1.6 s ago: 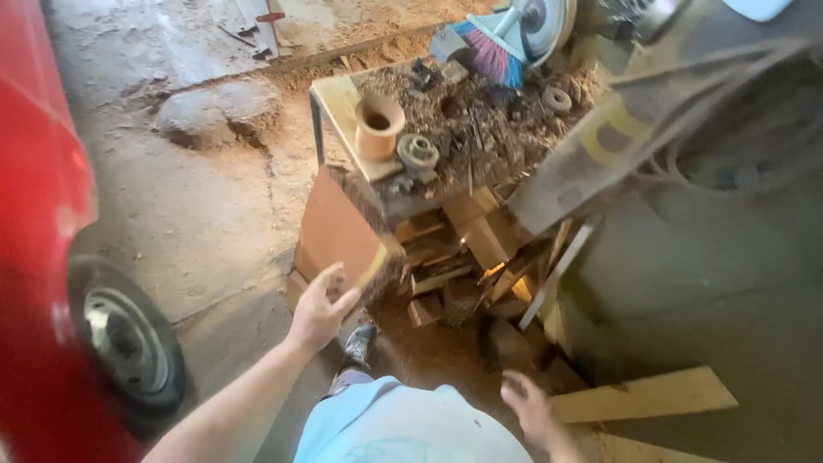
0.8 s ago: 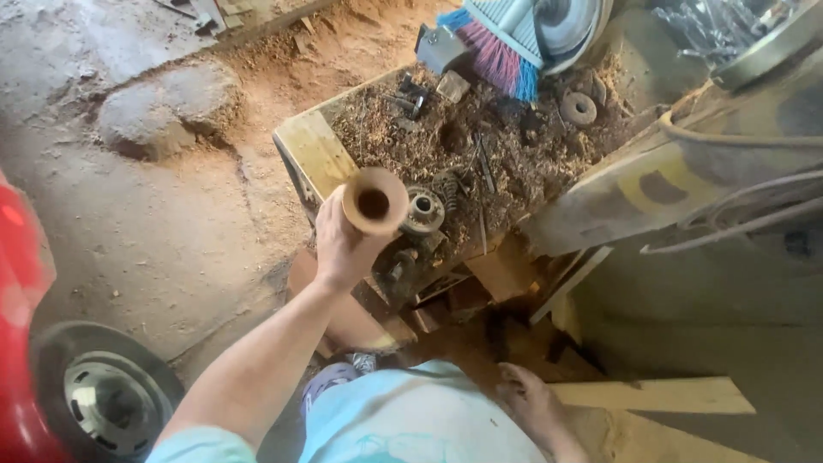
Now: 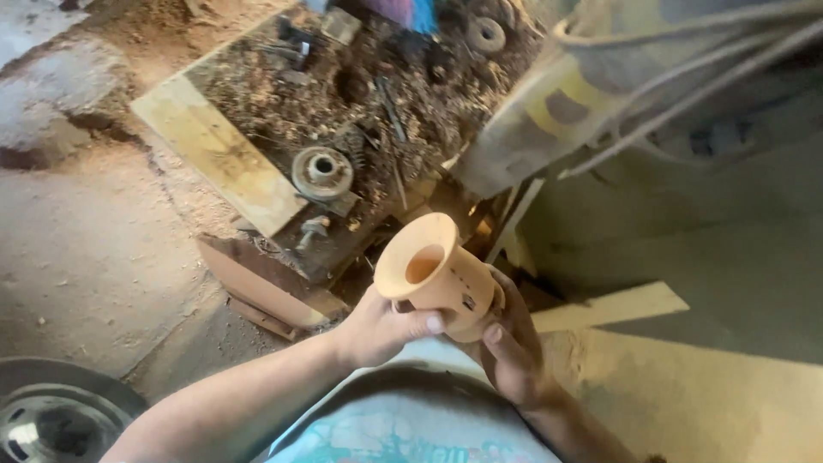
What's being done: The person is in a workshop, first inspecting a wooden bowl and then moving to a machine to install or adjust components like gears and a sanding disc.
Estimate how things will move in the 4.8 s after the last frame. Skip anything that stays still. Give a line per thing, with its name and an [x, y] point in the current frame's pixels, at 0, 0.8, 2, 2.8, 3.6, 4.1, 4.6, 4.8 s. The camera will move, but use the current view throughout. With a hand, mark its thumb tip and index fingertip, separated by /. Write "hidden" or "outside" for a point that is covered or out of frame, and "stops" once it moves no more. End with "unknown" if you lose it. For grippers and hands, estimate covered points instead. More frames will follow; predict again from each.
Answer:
turned wooden vase: [444, 277] [491, 315] [471, 294] [475, 288] [461, 298] [442, 299] [444, 295] [441, 290]
pale short wooden plank: [219, 152] [219, 152] [219, 152] [219, 152] [219, 152] [219, 152] [214, 161] [195, 154]
left hand: [442, 320]/[461, 278] [489, 353]/[482, 290] [456, 325]/[472, 270] [468, 320]/[472, 282] [230, 211]/[226, 185] [140, 118]/[89, 104] [135, 111]/[109, 105] [97, 92]/[74, 89]
right hand: [493, 328]/[472, 268] [483, 345]/[532, 289] [482, 360]/[516, 288] [497, 342]/[515, 280] [441, 332]/[477, 283] [425, 332]/[445, 285] [426, 331]/[451, 287] [423, 324]/[453, 289]

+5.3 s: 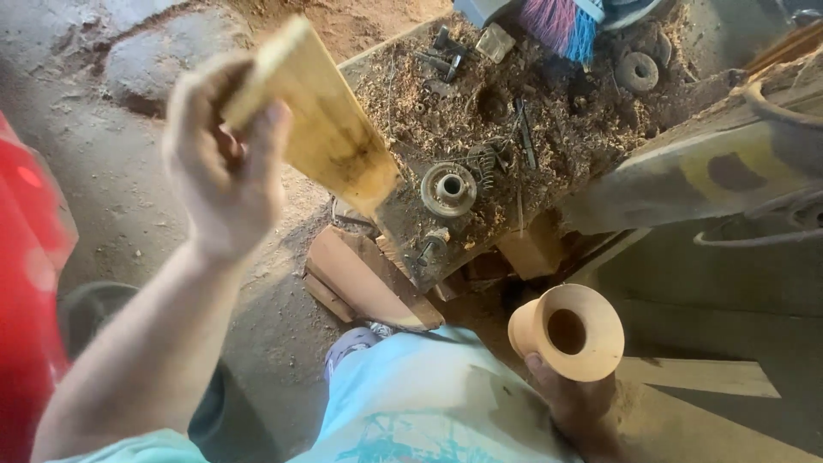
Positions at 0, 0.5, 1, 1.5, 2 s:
turned wooden vase: [566, 332] [557, 339] [555, 350] [668, 434] outside
pale short wooden plank: [319, 118] [345, 164] [384, 205] [518, 319] [610, 405]
left hand: [274, 100]/[261, 81] [325, 179]/[305, 150] [316, 219]/[283, 175] [443, 273]/[438, 257] [579, 427]/[585, 393]
right hand: [535, 358]/[574, 323] [524, 360]/[564, 322] [518, 372]/[570, 354] [623, 449]/[665, 413] outside

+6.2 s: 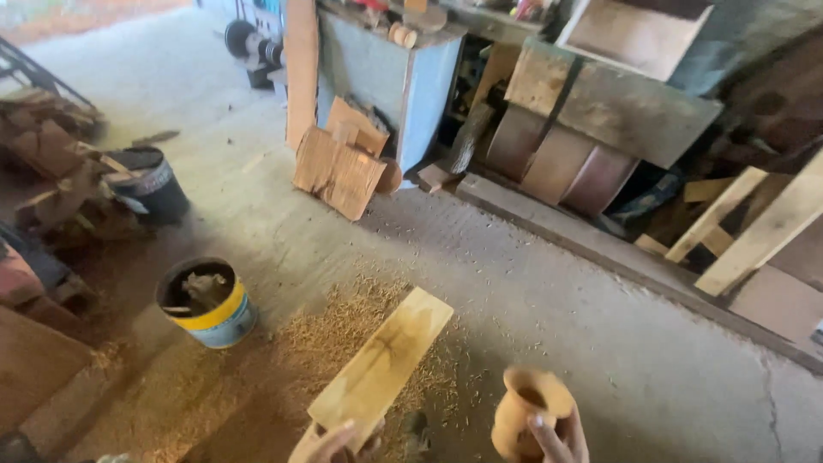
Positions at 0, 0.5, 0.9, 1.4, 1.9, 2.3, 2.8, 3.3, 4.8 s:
turned wooden vase: [530, 414] [468, 138] [441, 99] [471, 48] outside outside outside outside outside
pale short wooden plank: [382, 364] [400, 184] [408, 108] [414, 49] [422, 29] [416, 19] [413, 8] outside outside
right hand: [533, 418]/[516, 376] [472, 175]/[488, 160] [445, 139]/[456, 135] [476, 83]/[480, 87] [476, 32]/[479, 34] [463, 14]/[467, 16] [454, 7]/[458, 6] [451, 2]/outside unknown

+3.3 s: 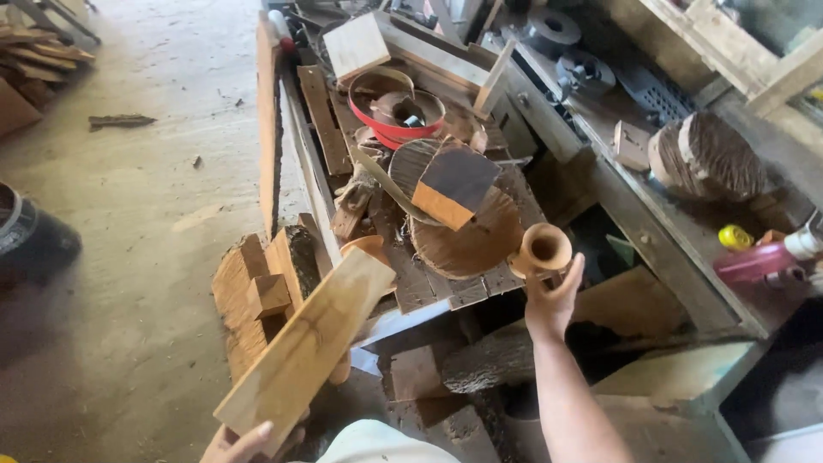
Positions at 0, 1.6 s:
turned wooden vase: [540, 252] [473, 203]
pale short wooden plank: [306, 350] [289, 101]
left hand: [274, 414]/[272, 388] [321, 164]/[332, 180]

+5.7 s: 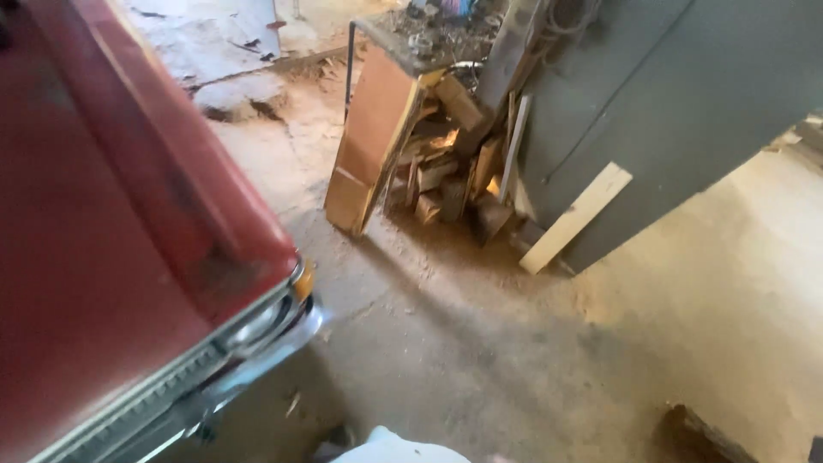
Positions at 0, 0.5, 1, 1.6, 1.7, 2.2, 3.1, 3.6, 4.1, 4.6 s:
round metal pulley wheel: [420, 45] [420, 45] [420, 45] [420, 45] [420, 45] [420, 45] [420, 45] [420, 39] [424, 17] [430, 31]
left hand: [292, 434]/[290, 419] [346, 250]/[342, 248] [349, 235]/[336, 241] [338, 95]/[335, 103] [346, 83]/[343, 89] [383, 53]/[379, 61] [428, 6]/[426, 10] [419, 8]/[417, 12] [418, 13]/[414, 15] outside/[416, 2]
right hand: [482, 447]/[492, 431] [490, 313]/[493, 305] [467, 127]/[465, 129] [428, 46]/[427, 47] [427, 33]/[427, 28] [421, 24]/[415, 12] outside [423, 4]/outside outside outside

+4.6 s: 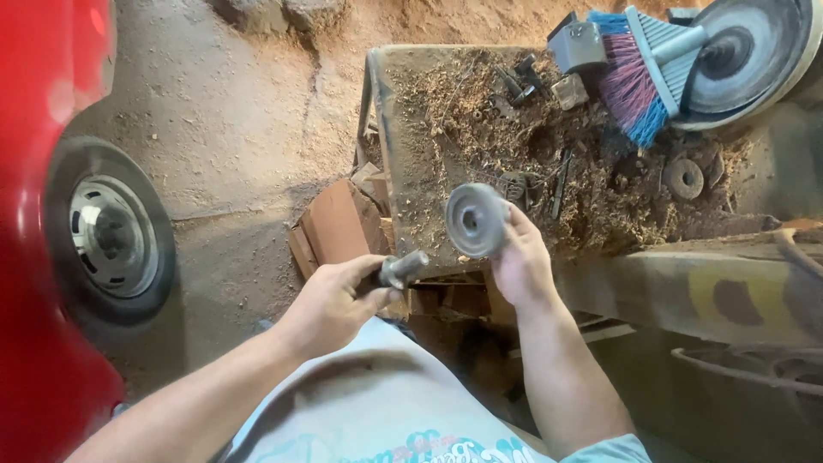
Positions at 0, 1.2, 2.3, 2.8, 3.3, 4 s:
round metal pulley wheel: [475, 220] [436, 264] [393, 284] [415, 262] [415, 240] [424, 238]
metal arbor bolt with washer: [401, 269] [408, 267] hidden [366, 274] [380, 252] [423, 233]
left hand: [394, 296]/[397, 270] [423, 280]/[425, 257] [401, 290]/[411, 295] [365, 282]/[378, 273] [378, 260]/[378, 240] [435, 250]/[438, 214]
right hand: [497, 217]/[485, 200] [443, 282]/[447, 235] [413, 292]/[421, 263] [428, 278]/[455, 231] [415, 254]/[436, 208] [445, 280]/[462, 255]

